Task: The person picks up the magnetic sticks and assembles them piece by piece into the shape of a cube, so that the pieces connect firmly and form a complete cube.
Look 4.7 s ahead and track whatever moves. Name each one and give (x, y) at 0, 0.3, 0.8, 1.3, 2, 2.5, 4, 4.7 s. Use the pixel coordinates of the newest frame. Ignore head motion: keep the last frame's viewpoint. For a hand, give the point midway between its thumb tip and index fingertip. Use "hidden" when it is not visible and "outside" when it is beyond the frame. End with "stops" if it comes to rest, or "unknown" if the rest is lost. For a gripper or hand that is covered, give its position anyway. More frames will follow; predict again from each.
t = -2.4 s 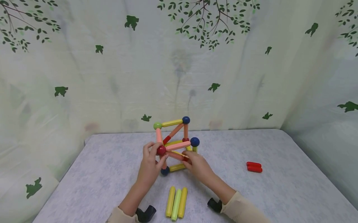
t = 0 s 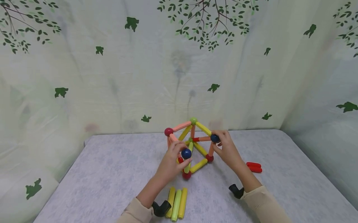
long yellow magnetic stick: (183, 203) (183, 203) (183, 203) (183, 203) (185, 207) (187, 158) (191, 150) (191, 150)
long yellow magnetic stick: (171, 202) (171, 202) (171, 202) (171, 202) (171, 202) (171, 202) (171, 202) (167, 189)
short red magnetic stick: (255, 170) (255, 170) (255, 170) (255, 170) (255, 170) (255, 170) (254, 169) (242, 166)
left hand: (184, 154) (176, 152) (170, 151) (169, 151) (170, 151) (170, 151) (167, 183) (168, 181)
right hand: (206, 139) (206, 146) (200, 151) (200, 152) (182, 203) (185, 161) (241, 168) (232, 167)

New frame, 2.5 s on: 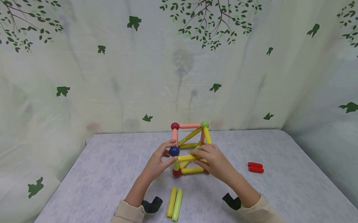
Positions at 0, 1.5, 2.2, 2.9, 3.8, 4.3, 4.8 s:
long yellow magnetic stick: (189, 158) (193, 150) stops
long yellow magnetic stick: (172, 202) (172, 202) (169, 189) (185, 165) (187, 161) (189, 159) (189, 159)
short red magnetic stick: (256, 170) (256, 169) (244, 166) (200, 166) stops
left hand: (172, 151) (169, 182) (170, 180) (177, 164) (173, 158) (173, 153) (174, 184)
right hand: (186, 161) (243, 168) (234, 167) (192, 168) (187, 165) (188, 162) (204, 165)

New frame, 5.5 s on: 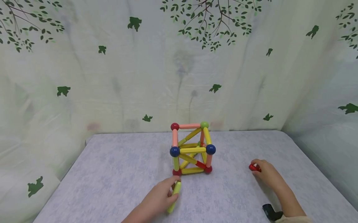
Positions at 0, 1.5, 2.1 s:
long light green magnetic stick: (174, 197) (189, 127) (186, 132)
short red magnetic stick: (255, 168) (201, 139) (198, 139)
left hand: (176, 188) (179, 121) (173, 129)
right hand: (246, 169) (191, 137) (182, 134)

